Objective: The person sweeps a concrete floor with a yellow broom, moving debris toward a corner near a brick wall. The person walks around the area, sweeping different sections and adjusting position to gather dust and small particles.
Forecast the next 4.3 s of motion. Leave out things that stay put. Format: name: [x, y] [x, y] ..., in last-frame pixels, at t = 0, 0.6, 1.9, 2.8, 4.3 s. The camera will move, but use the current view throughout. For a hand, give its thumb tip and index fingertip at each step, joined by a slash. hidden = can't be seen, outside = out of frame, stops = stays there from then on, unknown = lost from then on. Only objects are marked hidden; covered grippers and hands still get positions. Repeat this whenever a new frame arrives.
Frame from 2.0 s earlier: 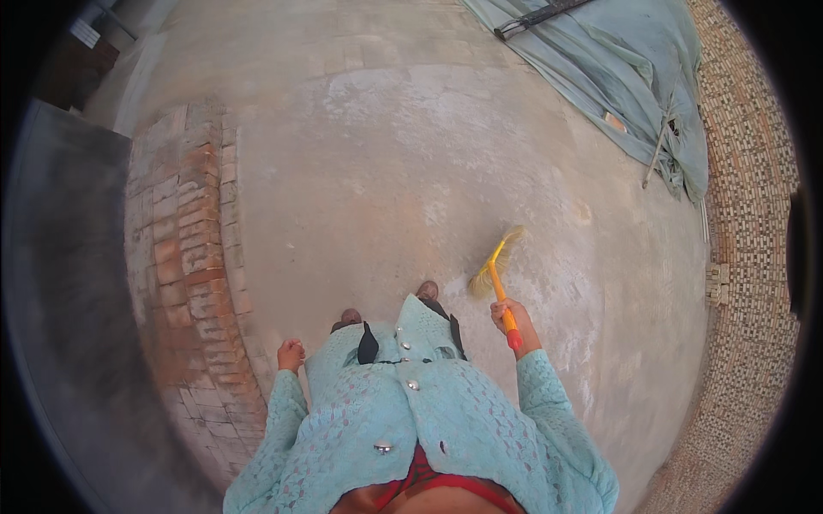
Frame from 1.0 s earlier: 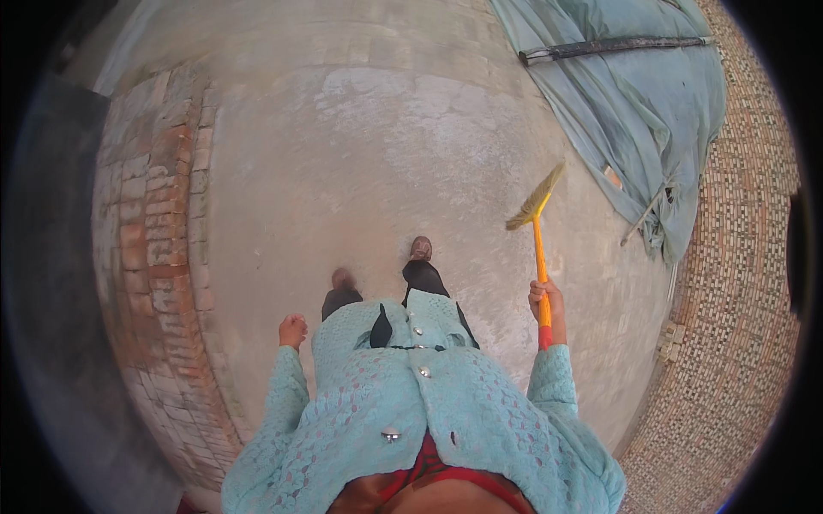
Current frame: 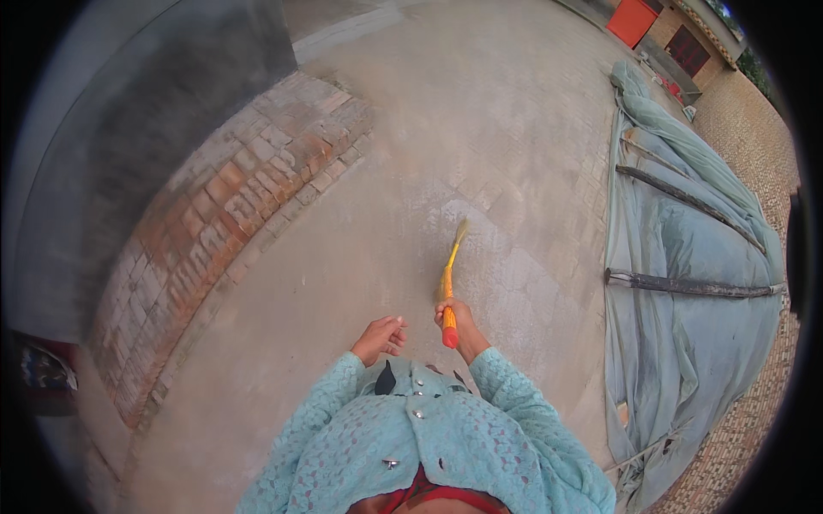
yellow straw broom with orange handle: [447, 276] [343, 285] [331, 307] [246, 363] [268, 352]
left hand: [394, 330]/[399, 337] [338, 376]/[340, 369] [359, 370]/[357, 367] [289, 376]/[287, 380] [310, 377]/[301, 379]
right hand: [448, 313]/[446, 310] [377, 321]/[373, 312] [454, 365]/[451, 353] [476, 376]/[476, 365] [476, 382]/[476, 371]

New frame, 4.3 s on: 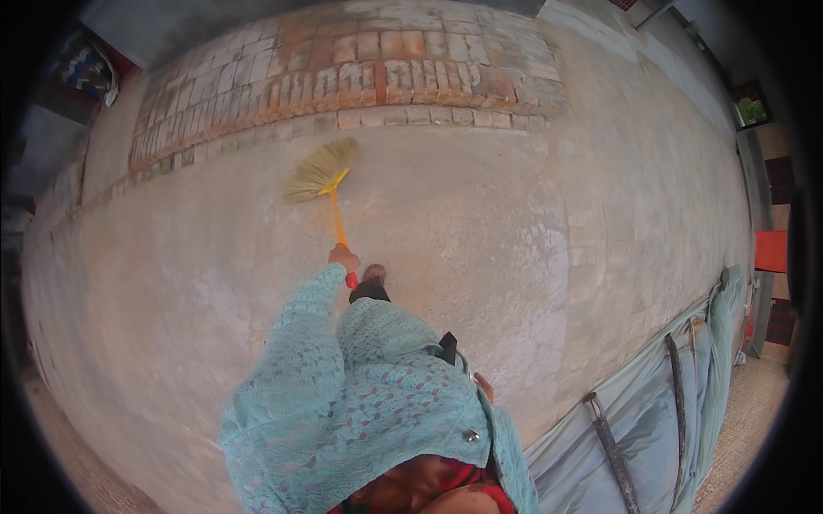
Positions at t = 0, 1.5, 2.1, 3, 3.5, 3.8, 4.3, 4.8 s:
yellow straw broom with orange handle: [336, 206] [465, 235] [412, 217] [522, 261] [464, 311] [523, 270] [519, 355] [539, 267]
left hand: [353, 258]/[342, 253] [429, 294]/[432, 284] [409, 313]/[402, 290] [372, 307]/[372, 299] [361, 304]/[361, 296] [365, 300]/[364, 291] [378, 305]/[377, 296] [376, 310]/[375, 297]
right hand: [472, 382]/[477, 373] [471, 381]/[475, 370] [390, 282]/[390, 268] [503, 348]/[519, 326] [475, 382]/[486, 357] [494, 355]/[514, 336] [480, 416]/[489, 404] [517, 324]/[521, 316]

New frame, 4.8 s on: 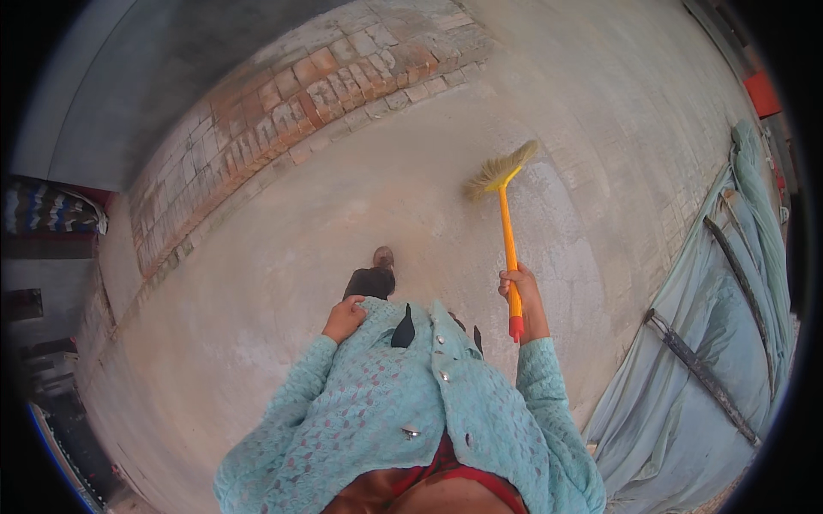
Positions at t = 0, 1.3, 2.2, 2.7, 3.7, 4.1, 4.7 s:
yellow straw broom with orange handle: [505, 208] [438, 117] [329, 157] [467, 98] [507, 119] [467, 163] [529, 123]
left hand: [366, 312]/[363, 300] [411, 281]/[405, 273] [407, 291]/[404, 284] [408, 284]/[404, 276] [405, 275]/[402, 270] [403, 267]/[400, 261] [397, 269]/[394, 263]
right hand: [505, 275]/[509, 265] [488, 152]/[480, 144] [386, 172]/[376, 168] [503, 143]/[496, 131] [535, 165]/[535, 152] [540, 243]/[530, 217] [547, 190]/[553, 170]

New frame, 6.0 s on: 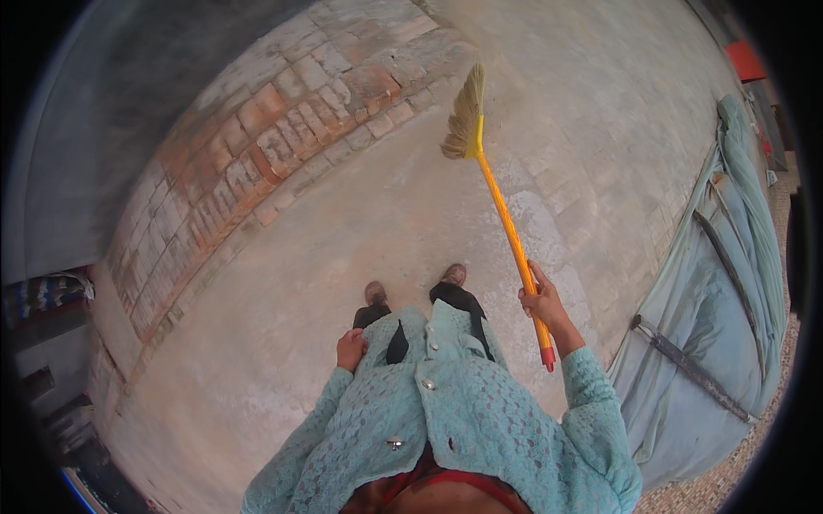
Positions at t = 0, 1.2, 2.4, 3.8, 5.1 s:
yellow straw broom with orange handle: [490, 180] [497, 261] [495, 173] [448, 100] [457, 184]
left hand: [361, 339]/[362, 332] [360, 336]/[361, 330] [366, 340]/[364, 332] [480, 176]/[474, 183] [349, 238]/[341, 233]
right hand: [524, 301]/[530, 263] [535, 348]/[539, 313] [518, 250]/[523, 221] [461, 167]/[467, 157] [542, 266]/[542, 262]

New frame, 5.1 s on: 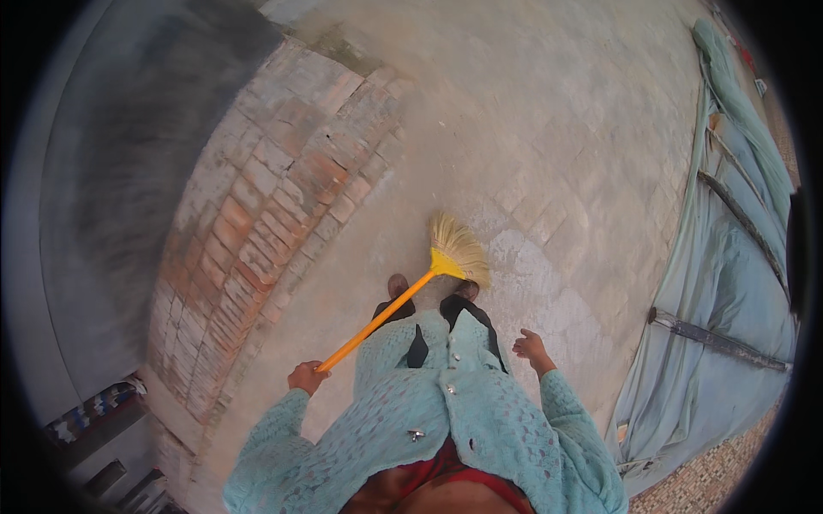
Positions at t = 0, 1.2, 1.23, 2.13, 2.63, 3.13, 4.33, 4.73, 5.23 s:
yellow straw broom with orange handle: [415, 288] [393, 240] [399, 238] [420, 215] [446, 166] [558, 199] [583, 211] [598, 311] [576, 212]
left hand: [330, 374]/[324, 367] [350, 342]/[343, 338] [354, 337]/[348, 333] [359, 333]/[353, 325] [398, 264]/[395, 264] [475, 310]/[475, 309] [399, 320]/[399, 311] [408, 306]/[409, 296] [390, 280]/[389, 274]
right hand: [516, 341]/[520, 330] [510, 364]/[512, 353] [511, 365]/[512, 355] [508, 363]/[510, 352] [508, 346]/[508, 335] [485, 279]/[485, 272] [550, 317]/[571, 294] [574, 333]/[577, 329] [569, 249]/[570, 242]

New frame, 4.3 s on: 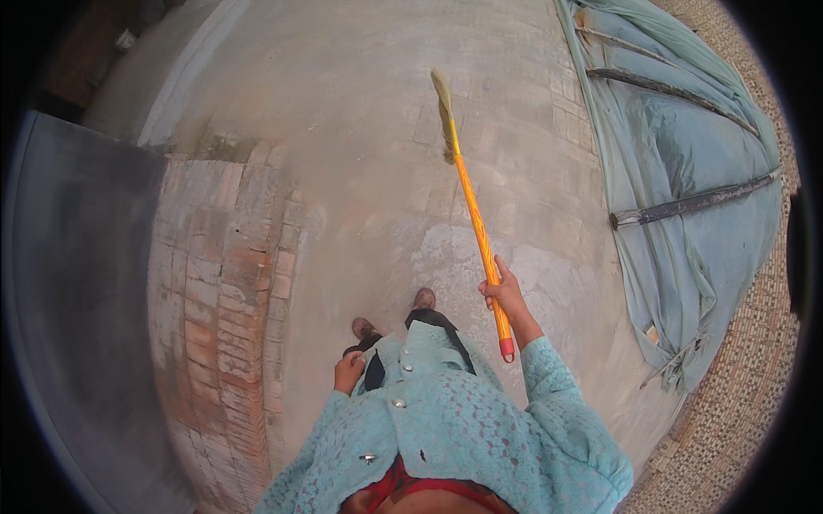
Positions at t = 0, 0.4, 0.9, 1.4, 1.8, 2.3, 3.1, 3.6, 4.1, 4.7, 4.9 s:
yellow straw broom with orange handle: [464, 180] [540, 256] [463, 183] [529, 157] [554, 163] [440, 63] [520, 47] [439, 23] outside outside outside
left hand: [362, 360]/[360, 353] [362, 345]/[360, 336] [339, 330]/[337, 325] [342, 261]/[342, 263] [344, 225]/[343, 228] [374, 207]/[375, 210] [374, 144]/[373, 147] [396, 124]/[392, 128] [402, 134]/[400, 139] [402, 86]/[399, 91] [396, 38]/[394, 42]
right hand: [484, 290]/[498, 258] [527, 289]/[529, 283] [473, 220]/[473, 212] [545, 209]/[549, 199] [556, 165]/[552, 165] [478, 84]/[470, 83] [532, 56]/[531, 61] [459, 36]/[456, 37] outside [420, 2]/[419, 3] outside/[398, 0]

